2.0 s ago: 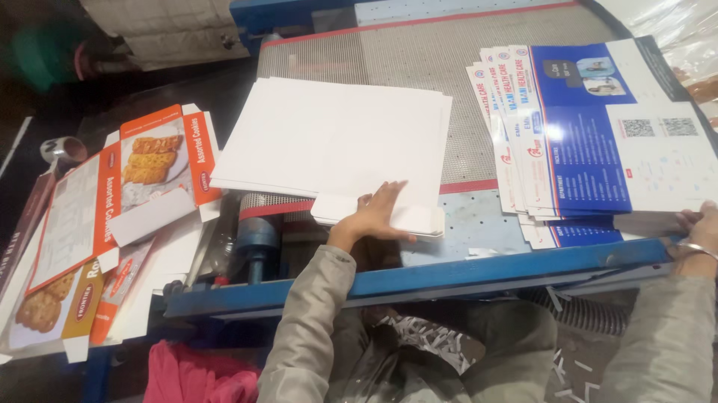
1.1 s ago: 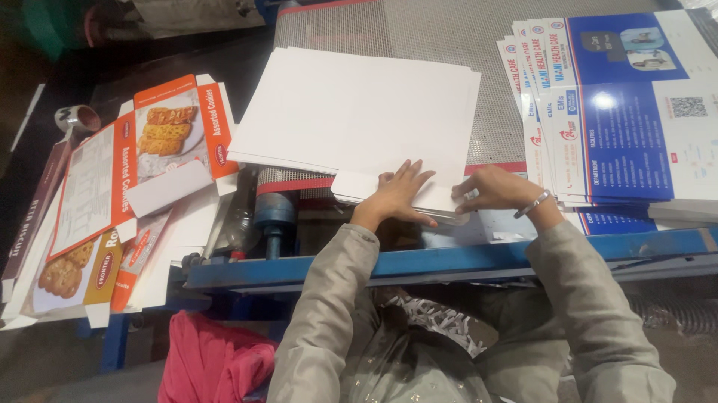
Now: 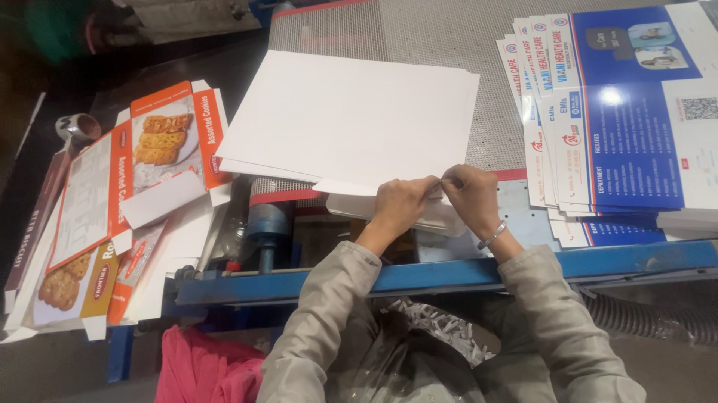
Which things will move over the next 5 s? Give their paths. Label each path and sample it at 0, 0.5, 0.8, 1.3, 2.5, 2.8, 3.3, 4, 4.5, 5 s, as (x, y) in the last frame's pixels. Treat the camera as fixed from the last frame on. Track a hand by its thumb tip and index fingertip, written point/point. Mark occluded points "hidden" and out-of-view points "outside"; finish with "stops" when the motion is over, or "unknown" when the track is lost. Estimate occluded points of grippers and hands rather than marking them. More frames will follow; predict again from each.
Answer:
blue and white printed health care folder: (353, 119) (352, 118) (350, 117) (337, 122) (351, 125) (350, 126) (347, 126) (351, 117) (347, 122) (362, 117)
left hand: (433, 188)/(438, 183) (432, 180)/(433, 174) (435, 185)/(436, 183) (431, 173)/(425, 173) (387, 167)/(348, 136) (389, 170)/(354, 142) (385, 178)/(366, 141) (428, 184)/(431, 156) (428, 183)/(425, 167) (380, 174)/(356, 150)
right hand: (446, 177)/(445, 175) (440, 176)/(441, 170) (438, 181)/(444, 179) (534, 251)/(524, 252) (460, 187)/(463, 186) (462, 178)/(467, 182) (360, 180)/(363, 143) (409, 154)/(419, 113) (404, 151)/(411, 115) (425, 200)/(425, 165)

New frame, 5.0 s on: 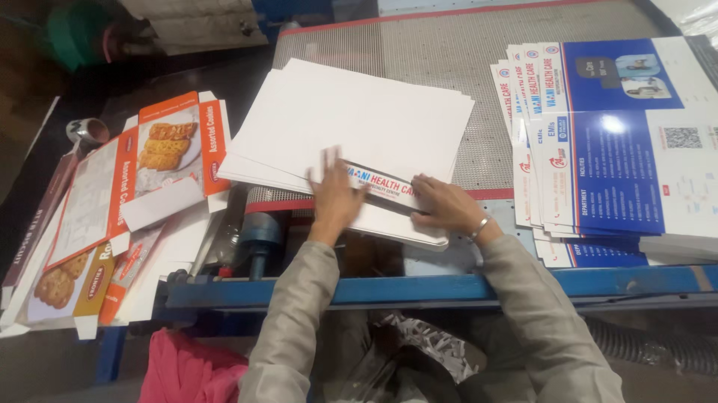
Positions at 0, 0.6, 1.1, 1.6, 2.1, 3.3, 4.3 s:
blue and white printed health care folder: (353, 134) (347, 124) (341, 126) (343, 130) (518, 47) (616, 133) (616, 133)
left hand: (370, 189)/(348, 165) (406, 181)/(398, 178) (422, 186)/(414, 184) (408, 173)/(396, 189) (399, 178)/(367, 141) (414, 262)/(419, 202) (428, 233)/(426, 210)
right hand: (413, 216)/(414, 182) (415, 197)/(417, 179) (419, 187)/(422, 183) (406, 198)/(416, 194) (648, 102)/(644, 119) (441, 250)/(433, 215) (445, 222)/(439, 217)

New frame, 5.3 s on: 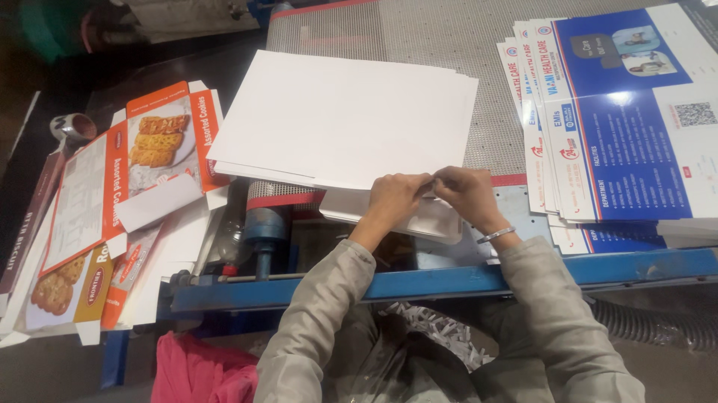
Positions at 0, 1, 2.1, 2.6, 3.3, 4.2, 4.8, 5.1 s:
blue and white printed health care folder: (348, 121) (343, 122) (330, 126) (338, 123) (341, 124) (351, 120) (336, 118) (349, 121)
left hand: (430, 186)/(430, 182) (432, 183)/(435, 177) (434, 178)/(425, 177) (409, 169)/(384, 141) (400, 171)/(384, 136) (402, 172)/(395, 135) (423, 203)/(412, 171) (359, 190)/(342, 164)
right hand: (438, 180)/(437, 176) (435, 178)/(441, 176) (449, 187)/(449, 175) (450, 184)/(450, 184) (412, 177)/(409, 151) (394, 160)/(396, 120) (400, 117)/(415, 89) (409, 214)/(412, 168)

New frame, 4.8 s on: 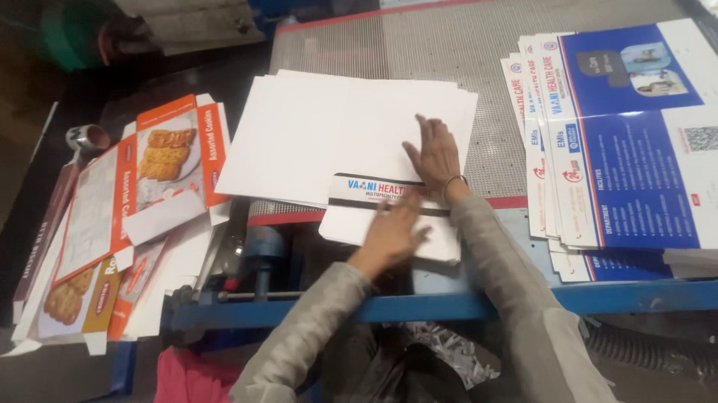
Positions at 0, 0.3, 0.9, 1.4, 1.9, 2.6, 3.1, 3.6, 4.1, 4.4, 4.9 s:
blue and white printed health care folder: (342, 143) (354, 145) (373, 146) (357, 138) (349, 146) (571, 65) (674, 150) stops
left hand: (428, 230)/(418, 197) (363, 214)/(347, 187) (436, 260)/(432, 204) (418, 213)/(417, 204) (425, 212)/(416, 220) (421, 217)/(384, 174) (422, 289)/(429, 216) (424, 287)/(432, 218) (442, 231)/(438, 222) (437, 218)/(434, 213) (434, 220)/(434, 214)
right hand: (405, 143)/(421, 115) (412, 242)/(416, 195) (440, 227)/(441, 203) (435, 218)/(435, 207) (425, 219)/(431, 219) outside outside (453, 283)/(447, 260) (447, 217)/(446, 218) (444, 215)/(442, 209) (437, 217)/(440, 213)

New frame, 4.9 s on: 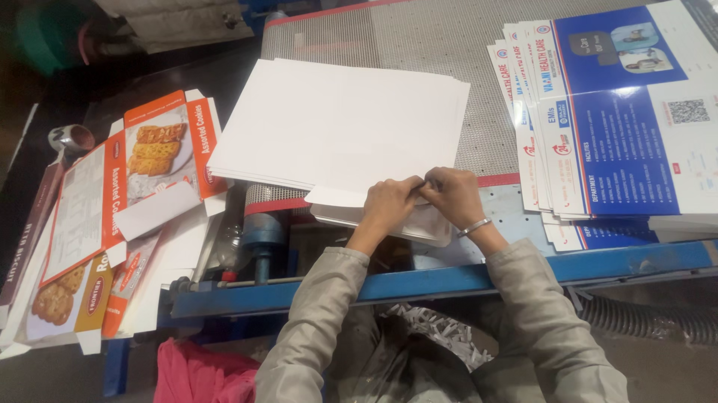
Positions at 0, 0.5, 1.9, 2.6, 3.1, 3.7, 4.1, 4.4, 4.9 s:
blue and white printed health care folder: (339, 128) (336, 128) (329, 126) (334, 128) (334, 125) (334, 123) (334, 121) (337, 117) (339, 113)
left hand: (422, 189)/(422, 184) (420, 183)/(419, 177) (362, 169)/(335, 168) (369, 184)/(371, 155) (382, 172)/(378, 143) (402, 166)/(391, 143) (401, 163)/(398, 143) (403, 170)/(407, 154) (404, 165)/(408, 147)
right hand: (424, 186)/(428, 183) (426, 176)/(426, 172) (454, 160)/(456, 161) (358, 177)/(346, 151) (384, 147)/(392, 113) (449, 147)/(455, 153) (444, 145)/(451, 137) (406, 126)/(406, 107) (411, 127)/(421, 115)

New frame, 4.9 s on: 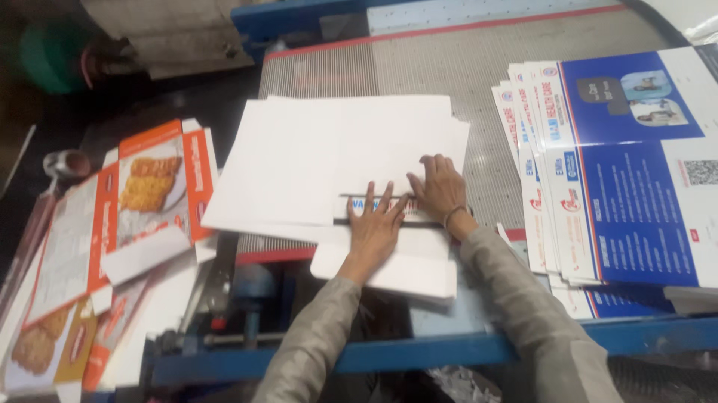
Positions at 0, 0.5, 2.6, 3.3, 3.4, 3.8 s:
blue and white printed health care folder: (334, 165) (332, 177) (688, 177) (678, 183) stops
blue and white printed health care folder: hidden hidden (331, 182) (327, 172) (327, 170) (319, 169)
left hand: (405, 215)/(409, 194) (350, 212)/(335, 191) (412, 304)/(410, 224) (423, 276)/(421, 237) (421, 242)/(418, 231) (422, 227)/(416, 223)
right hand: (413, 173)/(423, 161) (424, 241)/(423, 212) outside (441, 253)/(436, 244) (443, 222)/(440, 217) (429, 218)/(429, 210)

